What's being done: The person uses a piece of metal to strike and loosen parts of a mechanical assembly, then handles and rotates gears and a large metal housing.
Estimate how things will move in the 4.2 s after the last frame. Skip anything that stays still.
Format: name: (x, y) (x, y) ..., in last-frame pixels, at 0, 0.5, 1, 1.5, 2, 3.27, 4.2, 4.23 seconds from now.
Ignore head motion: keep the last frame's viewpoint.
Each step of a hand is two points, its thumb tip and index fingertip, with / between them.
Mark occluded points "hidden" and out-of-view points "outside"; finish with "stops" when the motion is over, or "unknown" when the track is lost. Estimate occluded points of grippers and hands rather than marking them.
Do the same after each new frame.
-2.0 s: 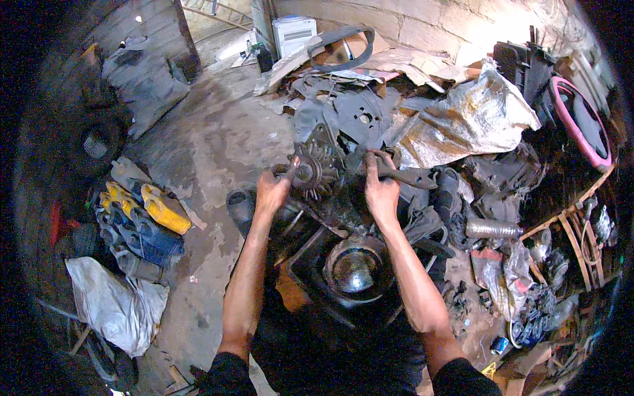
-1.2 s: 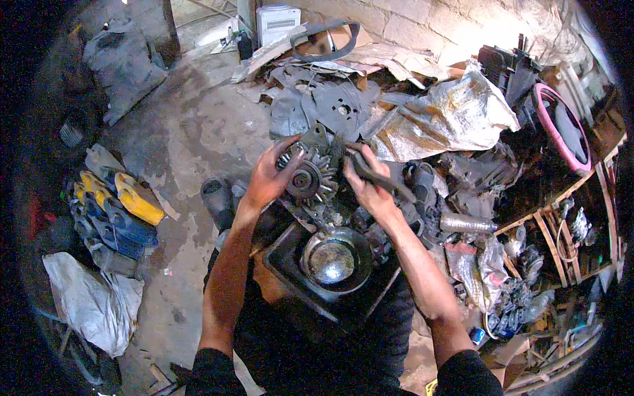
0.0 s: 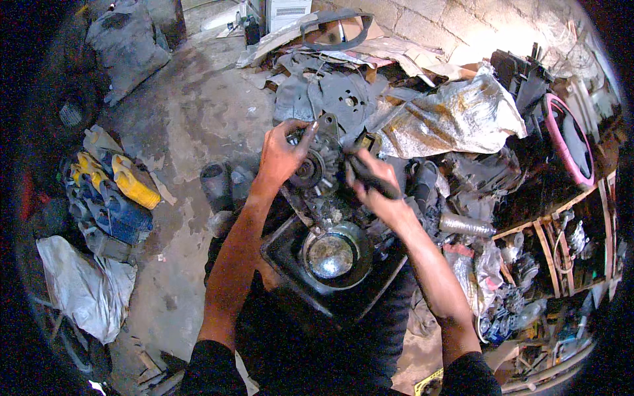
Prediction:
dark long-handled wire brush: (369, 177) (373, 161) (379, 177) (382, 195) (388, 187) (350, 255) (346, 243) (350, 243)
left hand: (312, 129)/(305, 128) (308, 128)/(301, 128) (300, 123)/(304, 126) (305, 124)/(305, 124) (306, 128)/(303, 126) (329, 157)/(320, 127) stops
right hand: (351, 179)/(355, 161) (348, 164)/(353, 149) (356, 169)/(360, 159) (355, 184)/(359, 168) (365, 183)/(369, 169) (352, 262)/(355, 258) (347, 251)/(344, 240) (347, 252)/(344, 241)

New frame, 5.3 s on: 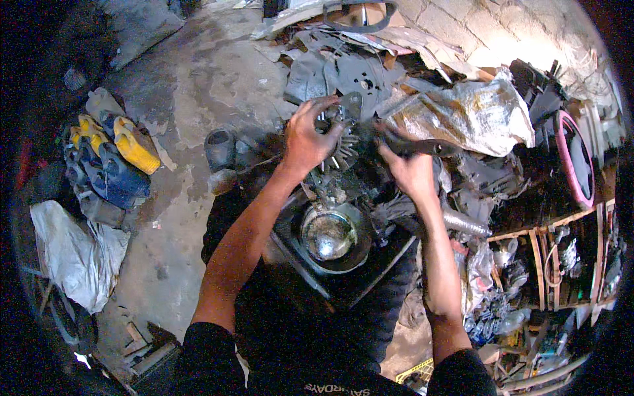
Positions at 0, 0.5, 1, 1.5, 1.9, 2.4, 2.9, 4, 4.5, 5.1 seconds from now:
dark long-handled wire brush: (410, 146) (396, 206) (403, 181) (408, 173) (367, 209) (409, 164) (395, 200) (362, 211) (379, 211) (371, 198)
left hand: (338, 124)/(335, 100) (339, 124)/(337, 102) (333, 129)/(334, 102) (337, 126)/(332, 102) (338, 121)/(334, 100) (349, 128)/(337, 101) (344, 136)/(343, 94) (348, 140)/(344, 96) (347, 134)/(347, 95) (343, 119)/(344, 98)
right hand: (378, 147)/(382, 131) (364, 192)/(372, 178) (380, 160)/(389, 146) (391, 148)/(399, 136) (352, 198)/(352, 175) (385, 138)/(391, 129) (368, 181)/(379, 168) (348, 187)/(363, 177) (363, 184)/(374, 173) (365, 169)/(375, 160)

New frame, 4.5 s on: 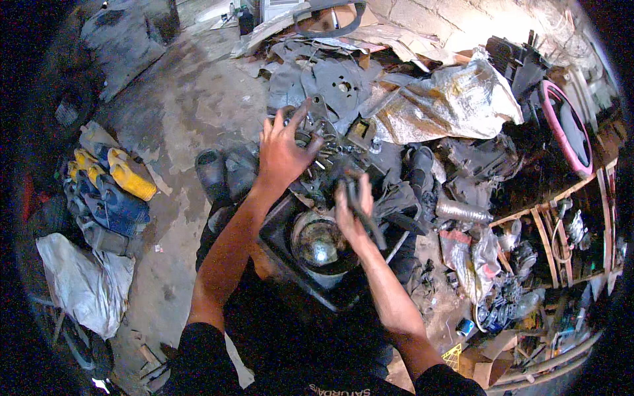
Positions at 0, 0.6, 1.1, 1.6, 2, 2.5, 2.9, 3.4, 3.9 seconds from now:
dark long-handled wire brush: (361, 212) (351, 199) (340, 217) (360, 211) (355, 211) (381, 190) (381, 166) (389, 146) (393, 125)
left hand: (317, 140)/(310, 102) (309, 126)/(308, 106) (301, 126)/(298, 110) (294, 123)/(289, 111) (297, 124)/(297, 109) (298, 125)/(298, 110) (300, 124)/(301, 107) (298, 123)/(297, 110) (297, 124)/(295, 112)
right hand: (342, 187)/(351, 174) (341, 172)/(351, 162) (328, 192)/(340, 182) (342, 183)/(350, 176) (334, 187)/(344, 178) (365, 158)/(374, 151) (350, 152)/(359, 141) (357, 126)/(362, 117) (364, 112)/(366, 106)

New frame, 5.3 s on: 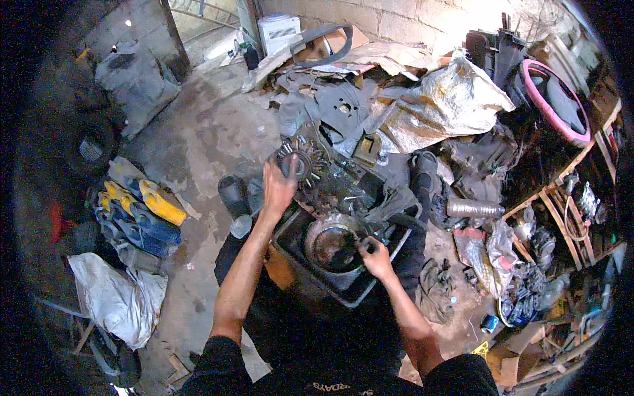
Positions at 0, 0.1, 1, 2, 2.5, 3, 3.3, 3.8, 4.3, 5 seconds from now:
alternator housing with finned fan and rotor: (302, 161) (307, 156) (308, 169) (300, 183) (325, 184) (312, 159) (310, 159) (310, 162) stops
dark long-handled wire brush: (361, 245) (363, 249) (355, 248) (355, 248) (355, 248) (355, 248) (355, 248) (355, 248) (354, 239) (359, 187)
left hand: (292, 158)/(279, 150) (301, 140)/(280, 134) (287, 156)/(278, 153) (261, 157)/(275, 157) (284, 153)/(290, 149) (287, 144)/(286, 144) (289, 138)/(290, 139) (281, 126)/(284, 131) (299, 183)/(279, 158) (282, 164)/(278, 152)
right hand: (359, 244)/(365, 240) (369, 245)/(375, 241) (342, 187)/(354, 168) (310, 220)/(328, 198) (318, 218)/(341, 200) (322, 154)/(336, 135) (324, 161)/(331, 143) (368, 223)/(369, 206) (354, 250)/(361, 241) (372, 194)/(378, 189)

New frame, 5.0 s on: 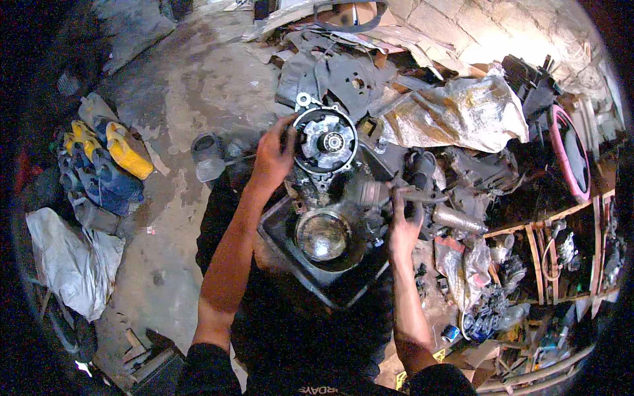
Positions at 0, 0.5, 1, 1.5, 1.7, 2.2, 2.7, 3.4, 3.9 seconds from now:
dark long-handled wire brush: (401, 194) (403, 166) (374, 188) (357, 234) (373, 202) (386, 198) (412, 209) (401, 219) (407, 228)
left hand: (293, 134)/(291, 117) (295, 122)/(291, 115) (290, 128)/(287, 121) (296, 126)/(291, 125) (300, 129)/(291, 125) (308, 143)/(289, 130) (330, 198)/(333, 173) (325, 191)/(333, 174) (307, 190)/(322, 171)
right hand: (395, 196)/(399, 191) (382, 151)/(393, 138) (353, 172)/(365, 156) (340, 220)/(335, 205) (360, 197)/(355, 178) (371, 207)/(379, 187) (392, 202)/(390, 195) (382, 212)/(381, 207) (379, 220)/(380, 211)

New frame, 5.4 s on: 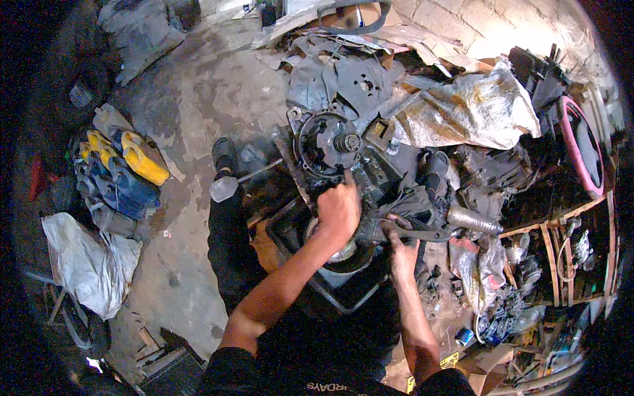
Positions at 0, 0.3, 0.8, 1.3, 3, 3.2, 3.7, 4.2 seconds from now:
dark long-handled wire brush: (404, 233) (400, 235) (390, 236) (394, 238) (359, 210) (370, 201) (386, 189) (394, 161)
left hand: (352, 191)/(344, 177) (313, 196)/(317, 175) (345, 191)/(338, 183) (308, 196)/(312, 181) (302, 103)/(304, 108) (290, 111)/(297, 115) (287, 118)/(293, 121) (294, 110)/(304, 113)
right hand: (387, 229)/(391, 220) (384, 232)/(387, 224) (372, 234)/(377, 223) (377, 234)/(380, 225) (364, 203)/(358, 186) (367, 199)/(359, 181) (381, 196)/(375, 175) (370, 164)/(376, 158)

